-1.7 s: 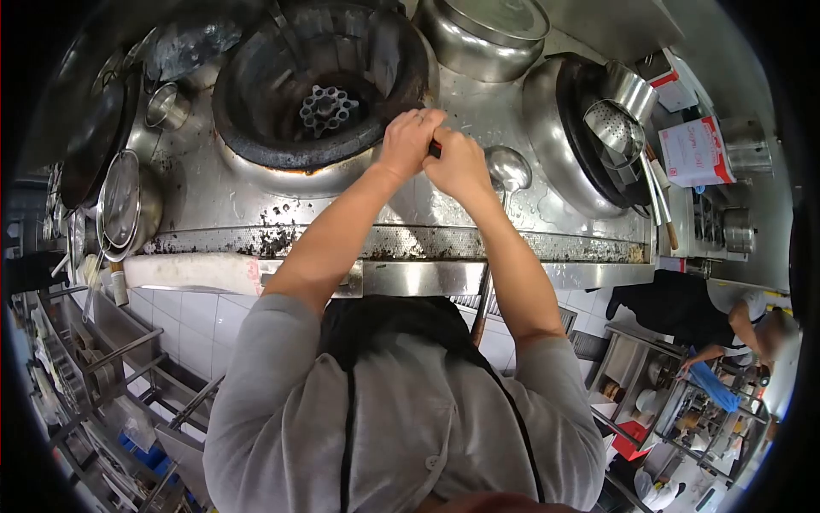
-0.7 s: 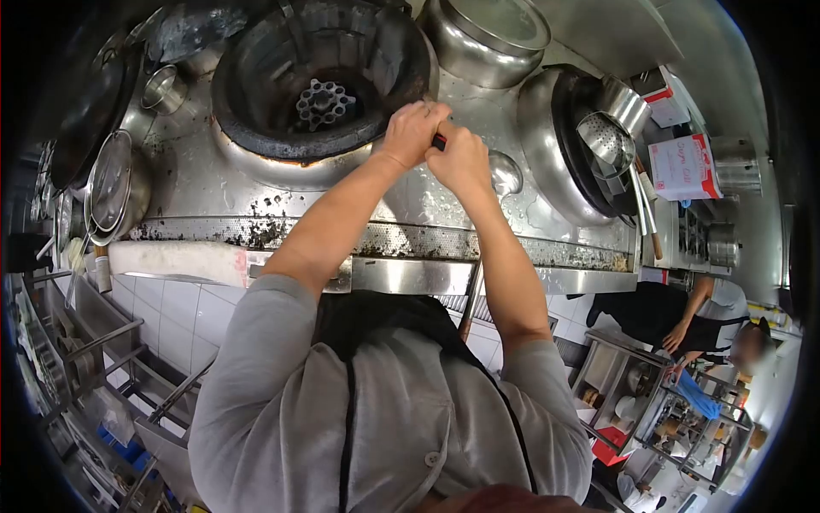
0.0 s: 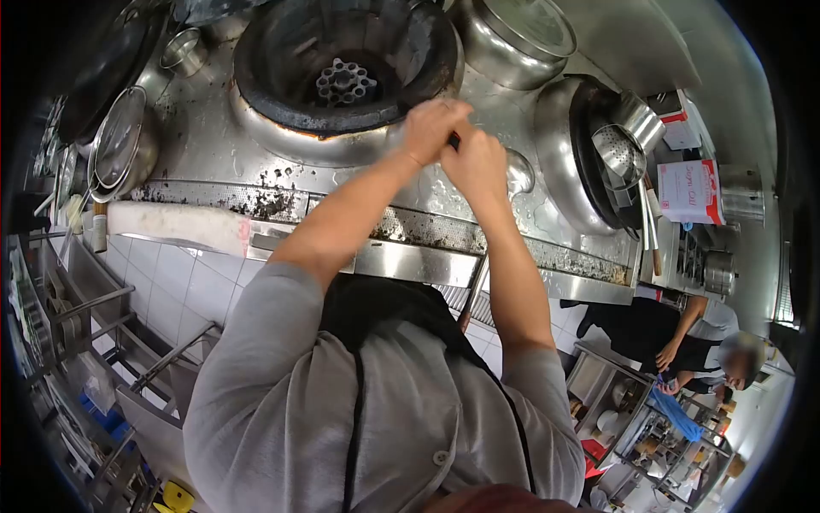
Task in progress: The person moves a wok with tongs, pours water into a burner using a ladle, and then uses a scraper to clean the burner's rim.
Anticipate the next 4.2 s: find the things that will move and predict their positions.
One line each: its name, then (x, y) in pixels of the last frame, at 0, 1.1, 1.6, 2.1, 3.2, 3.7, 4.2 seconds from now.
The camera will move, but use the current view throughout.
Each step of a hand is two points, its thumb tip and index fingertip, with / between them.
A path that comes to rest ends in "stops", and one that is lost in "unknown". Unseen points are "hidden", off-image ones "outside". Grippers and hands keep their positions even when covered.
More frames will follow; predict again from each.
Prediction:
scraper with red and black handle: (445, 131) (433, 120) (439, 128) (438, 111) (456, 116) (459, 108) (452, 103)
left hand: (462, 123)/(468, 112) (455, 115)/(461, 104) (456, 121)/(460, 109) (456, 102)/(460, 92) (468, 116)/(477, 107) (469, 109)/(481, 100) (468, 99)/(476, 91)
right hand: (454, 144)/(454, 135) (445, 140)/(448, 133) (448, 145)/(449, 133) (447, 121)/(449, 114) (462, 137)/(464, 125) (467, 126)/(468, 116) (462, 125)/(463, 115)

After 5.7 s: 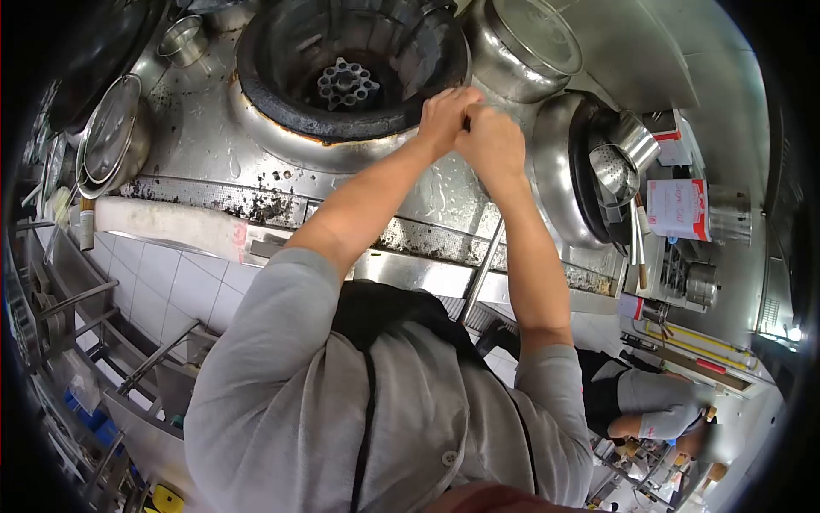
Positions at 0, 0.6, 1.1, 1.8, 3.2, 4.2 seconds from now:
scraper with red and black handle: (460, 119) (454, 116) (478, 123) (447, 155) (476, 126) (463, 122)
long steel ladle with wooden handle: (495, 242) (495, 242) (495, 242) (495, 242) (495, 242) (549, 171)
left hand: (478, 117)/(480, 104) (471, 115)/(471, 103) (489, 128)/(491, 118) (463, 160)/(472, 150) (485, 123)/(493, 115) (478, 117)/(486, 113)
right hand: (468, 135)/(468, 128) (461, 126)/(462, 118) (484, 138)/(486, 129) (448, 185)/(454, 169) (484, 143)/(482, 129) (521, 222)/(531, 206)

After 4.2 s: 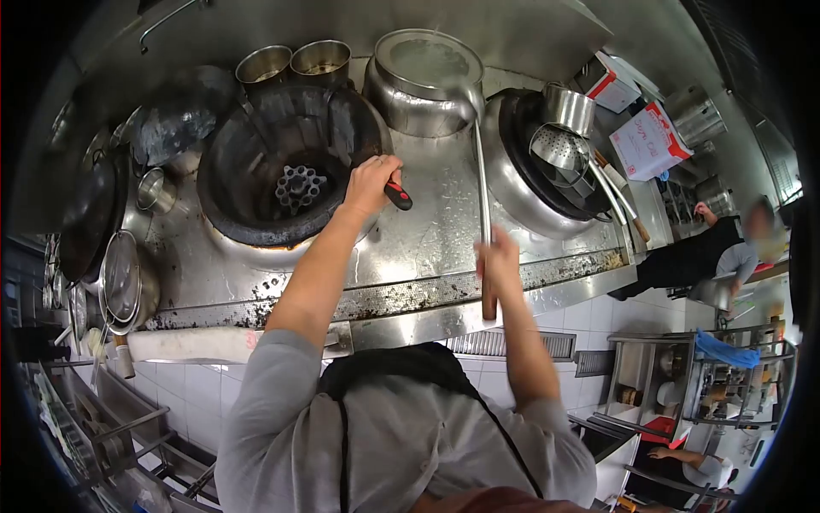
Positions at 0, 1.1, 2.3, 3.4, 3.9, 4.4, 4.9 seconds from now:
scraper with red and black handle: (383, 185) (392, 212) (397, 199) (392, 189) (399, 177) (398, 178) (393, 171)
long steel ladle with wooden handle: (483, 186) (483, 243) (481, 210) stops
left hand: (395, 174)/(397, 167) (402, 208)/(406, 201) (413, 187)/(407, 185) (409, 177)/(401, 178) (408, 172)/(405, 168) (407, 171)/(404, 169) (404, 164)/(402, 162)
right hand: (476, 245)/(482, 226) (481, 304)/(492, 288) (410, 213)/(411, 197) (398, 187)/(399, 185) (404, 173)/(406, 171) (405, 184)/(404, 176) (399, 177)/(399, 170)

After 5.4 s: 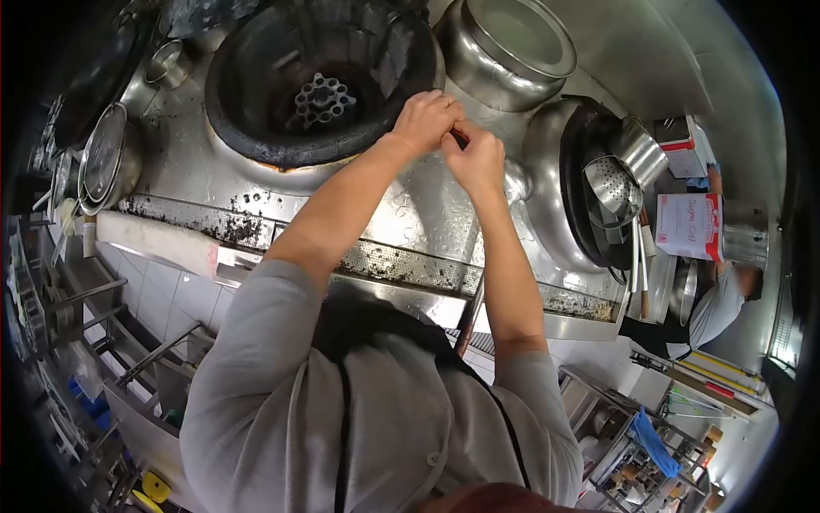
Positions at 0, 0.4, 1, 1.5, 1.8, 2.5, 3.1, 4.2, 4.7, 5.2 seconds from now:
scraper with red and black handle: (443, 126) (444, 130) (444, 112) (432, 184) (421, 145) (417, 124) (412, 132) (423, 107) (433, 95) (412, 147)
left hand: (451, 124)/(455, 118) (454, 124)/(455, 121) (452, 113)/(455, 107) (461, 187)/(450, 183) (446, 138)/(432, 138) (434, 119)/(433, 114) (431, 121)/(430, 116) (443, 91)/(442, 84) (449, 94)/(451, 85) (434, 137)/(430, 134)
right hand: (449, 134)/(450, 128) (449, 130)/(451, 121) (449, 129)/(448, 123) (436, 210)/(444, 199) (421, 143)/(428, 142) (415, 129)/(423, 131) (413, 125)/(418, 122) (426, 105)/(431, 103) (437, 98)/(439, 94) (416, 162)/(422, 157)

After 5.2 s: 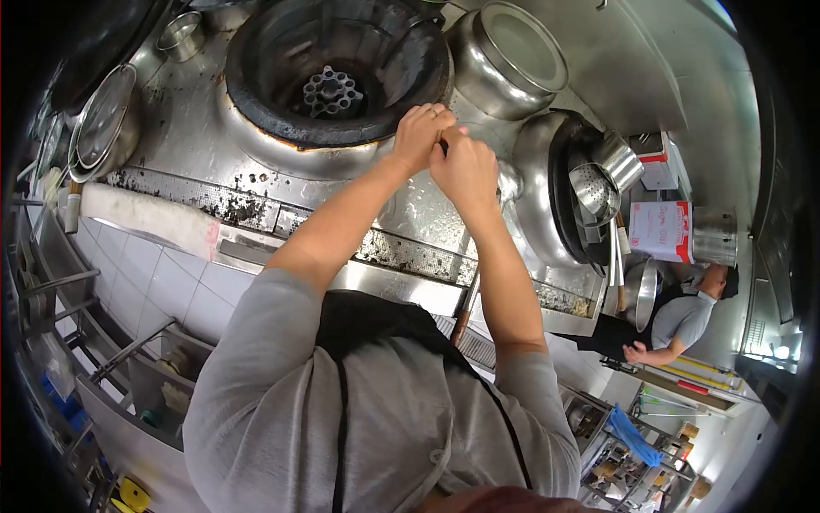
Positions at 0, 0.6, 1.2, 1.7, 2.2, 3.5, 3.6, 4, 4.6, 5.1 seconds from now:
scraper with red and black handle: (436, 137) (448, 96) (449, 73) (468, 123) (417, 194) (430, 137) (430, 129) (436, 128) (446, 125) (451, 111)
left hand: (453, 132)/(450, 129) (462, 92)/(460, 88) (461, 82)/(462, 73) (474, 129)/(477, 120) (426, 204)/(432, 194) (453, 140)/(443, 135) (449, 134)/(441, 129) (450, 132)/(445, 128) (452, 127)/(453, 122) (454, 115)/(456, 108)
right hand: (442, 149)/(446, 147) (456, 87)/(460, 89) (456, 78)/(459, 78) (469, 126)/(473, 123) (415, 221)/(423, 198) (436, 152)/(436, 145) (433, 148)/(433, 141) (439, 148)/(439, 137) (453, 137)/(450, 127) (458, 122)/(455, 113)

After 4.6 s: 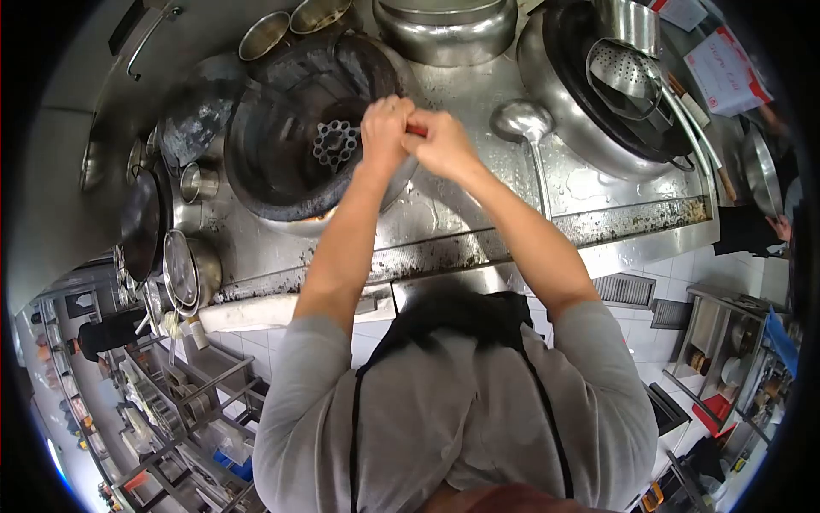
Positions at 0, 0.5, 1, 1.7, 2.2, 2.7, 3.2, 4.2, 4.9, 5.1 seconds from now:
scraper with red and black handle: (401, 127) (397, 110) (399, 108) (393, 98) (422, 143) (398, 141) (412, 135) (404, 121) (405, 106) (404, 114)
left hand: (414, 121)/(409, 116) (410, 107)/(405, 101) (412, 104)/(406, 100) (409, 99)/(403, 97) (431, 141)/(431, 131) (413, 124)/(406, 122) (416, 120)/(412, 115) (413, 114)/(409, 107) (416, 101)/(412, 95) (415, 111)/(411, 104)
right hand: (407, 137)/(403, 127) (402, 120)/(400, 109) (405, 117)/(403, 111) (407, 111)/(401, 107) (430, 158)/(428, 145) (410, 149)/(410, 140) (418, 143)/(417, 135) (412, 136)/(410, 127) (414, 114)/(410, 106) (413, 125)/(409, 116)

